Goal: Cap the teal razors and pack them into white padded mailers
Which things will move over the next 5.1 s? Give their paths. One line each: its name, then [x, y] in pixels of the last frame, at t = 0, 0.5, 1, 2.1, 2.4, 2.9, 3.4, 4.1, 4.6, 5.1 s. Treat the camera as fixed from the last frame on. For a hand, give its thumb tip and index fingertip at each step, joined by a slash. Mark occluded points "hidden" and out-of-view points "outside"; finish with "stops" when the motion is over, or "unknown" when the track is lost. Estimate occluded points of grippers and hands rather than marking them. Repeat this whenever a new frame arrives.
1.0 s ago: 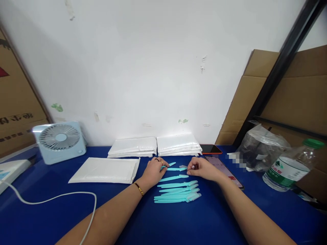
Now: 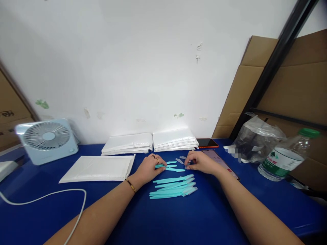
teal razor: [173, 180] [173, 178] [170, 164] hidden hidden hidden hidden hidden hidden hidden
teal razor: hidden hidden [171, 178] [174, 175] [170, 166] [171, 165] hidden hidden hidden hidden
teal razor: hidden hidden hidden [173, 184] [173, 184] [173, 184] [173, 184] [169, 167] hidden hidden
teal razor: hidden hidden hidden hidden hidden hidden hidden [174, 183] [172, 169] hidden
left hand: [165, 168]/[167, 166] [166, 166]/[169, 162] [164, 165]/[164, 166] [173, 179]/[168, 177] [169, 168]/[165, 169] [163, 163]/[161, 166] [165, 169]/[168, 166] [166, 169]/[164, 166] [164, 171]/[162, 172] [169, 183]/[166, 184]
right hand: [187, 167]/[185, 165] [189, 180]/[190, 177] [186, 163]/[187, 162] [188, 179]/[188, 176] [187, 170]/[188, 168] [188, 165]/[189, 165] [195, 188]/[194, 183] [190, 172]/[190, 169] [191, 168]/[192, 167] [186, 187]/[187, 184]

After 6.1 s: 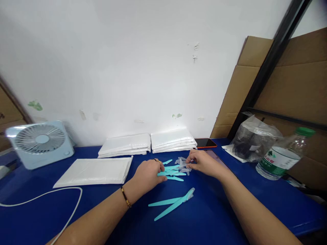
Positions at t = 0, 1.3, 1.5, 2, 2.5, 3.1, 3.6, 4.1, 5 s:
teal razor: [173, 207] [170, 174] [170, 178] [173, 175] hidden hidden hidden hidden hidden
left hand: [165, 177]/[163, 173] [162, 173]/[163, 172] [169, 179]/[166, 178] [168, 171]/[168, 163] [165, 175]/[171, 177] [161, 173]/[160, 174] [163, 174]/[160, 174] [164, 179]/[162, 176] [160, 169]/[161, 172]
right hand: [188, 165]/[188, 165] [181, 184]/[180, 177] [180, 181]/[181, 177] [189, 161]/[188, 161] [182, 161]/[181, 162] [181, 157]/[182, 156] [182, 155]/[183, 156] [181, 158]/[180, 157] [181, 164]/[180, 166]

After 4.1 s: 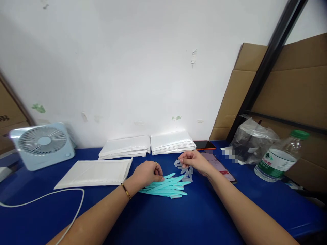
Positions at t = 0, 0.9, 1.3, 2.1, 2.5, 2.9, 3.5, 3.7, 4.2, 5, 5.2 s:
left hand: [163, 180]/[161, 177] [160, 171]/[160, 174] [158, 169]/[160, 173] [165, 172]/[163, 172] [161, 174]/[160, 175] [159, 169]/[158, 170] [161, 170]/[160, 170] [162, 169]/[161, 168] [166, 180]/[165, 181] [163, 167]/[161, 172] [164, 168]/[163, 172]
right hand: [180, 160]/[179, 159] [180, 166]/[179, 168] [178, 167]/[178, 170] [180, 160]/[176, 160] [177, 166]/[177, 166] [178, 166]/[177, 168] [174, 166]/[173, 169] [174, 166]/[172, 168] [183, 171]/[180, 171] [182, 168]/[179, 169] [176, 168]/[173, 169]

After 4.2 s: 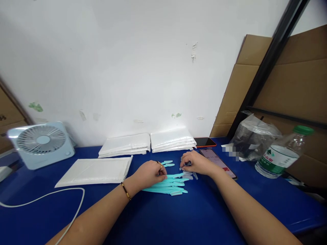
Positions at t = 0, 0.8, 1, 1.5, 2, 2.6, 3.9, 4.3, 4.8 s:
teal razor: hidden hidden hidden [171, 178] [168, 161] [169, 160] hidden hidden hidden
left hand: [166, 178]/[165, 179] [163, 164]/[161, 169] [164, 165]/[163, 169] [166, 180]/[166, 178] [160, 159]/[158, 166] [160, 158]/[158, 166] [170, 180]/[169, 182] [163, 169]/[163, 171] [162, 172]/[163, 174]
right hand: [184, 168]/[181, 169] [182, 165]/[179, 167] [176, 166]/[174, 167] [193, 181]/[188, 178] [187, 160]/[188, 161] [181, 161]/[183, 162] [183, 173]/[184, 173] [178, 166]/[177, 167] [191, 175]/[189, 173]

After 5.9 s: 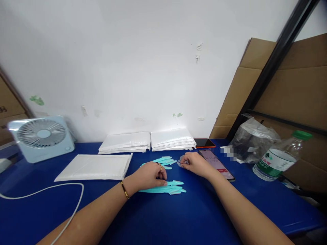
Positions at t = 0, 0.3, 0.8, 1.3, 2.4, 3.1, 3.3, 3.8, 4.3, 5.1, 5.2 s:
teal razor: [172, 183] [169, 175] [166, 168] hidden hidden hidden hidden hidden hidden hidden hidden
teal razor: hidden [168, 183] [168, 183] [171, 178] [167, 168] hidden hidden hidden hidden hidden hidden
teal razor: hidden hidden hidden [166, 186] [166, 186] [170, 174] [170, 174] [170, 174] [169, 174] [171, 172] [171, 172]
left hand: [167, 183]/[166, 181] [162, 174]/[161, 176] [160, 169]/[161, 169] [163, 178]/[162, 179] [159, 168]/[161, 169] [162, 173]/[162, 175] [163, 174]/[162, 176] [162, 174]/[161, 176] [162, 175]/[160, 176] [168, 196]/[165, 188] [167, 192]/[165, 189]
right hand: [183, 165]/[183, 166] [184, 169]/[182, 169] [175, 166]/[173, 167] [183, 164]/[183, 165] [177, 165]/[176, 166] [183, 179]/[182, 175] [184, 175]/[184, 175] [187, 172]/[188, 172] [183, 175]/[185, 174] [188, 164]/[187, 163] [187, 165]/[186, 165]

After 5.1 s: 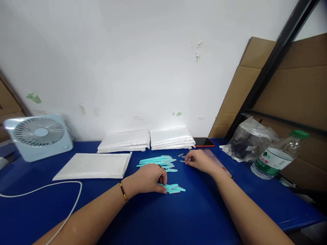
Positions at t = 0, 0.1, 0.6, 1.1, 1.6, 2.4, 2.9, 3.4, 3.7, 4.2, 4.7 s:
teal razor: [170, 191] [170, 191] [171, 171] [170, 172] [168, 171] hidden hidden hidden hidden hidden hidden
teal razor: hidden hidden [171, 187] [171, 187] [171, 187] [172, 178] [170, 177] [173, 174] [173, 174] hidden hidden
teal razor: hidden hidden [164, 190] [164, 190] [164, 190] [164, 190] [164, 190] [173, 189] [173, 183] [171, 181] hidden
clear razor cap: [183, 161] [183, 163] [179, 172] [176, 173] [172, 171] hidden hidden hidden hidden hidden hidden
clear razor cap: hidden hidden hidden hidden hidden [185, 169] [177, 177] hidden hidden hidden hidden
clear razor cap: [180, 155] [180, 155] [180, 155] [180, 155] [180, 155] [180, 155] [180, 155] [185, 166] [185, 180] [175, 180] hidden
bunch of teal razors: hidden hidden hidden hidden hidden hidden hidden [159, 162] [159, 162] [159, 162] [166, 167]
left hand: [167, 195]/[164, 186] [166, 190]/[164, 187] [163, 173]/[160, 176] [162, 172]/[160, 176] [163, 171]/[163, 174] [166, 181]/[163, 179] [166, 179]/[163, 179] [168, 193]/[165, 189] [169, 186]/[167, 185] [170, 186]/[169, 181] [161, 177]/[162, 162]
right hand: [187, 162]/[186, 162] [187, 164]/[186, 164] [183, 174]/[182, 172] [178, 175]/[178, 174] [173, 172]/[173, 172] [189, 173]/[189, 170] [179, 181]/[178, 177] [187, 167]/[186, 166] [188, 182]/[186, 179] [175, 184]/[173, 179] [175, 178]/[166, 153]

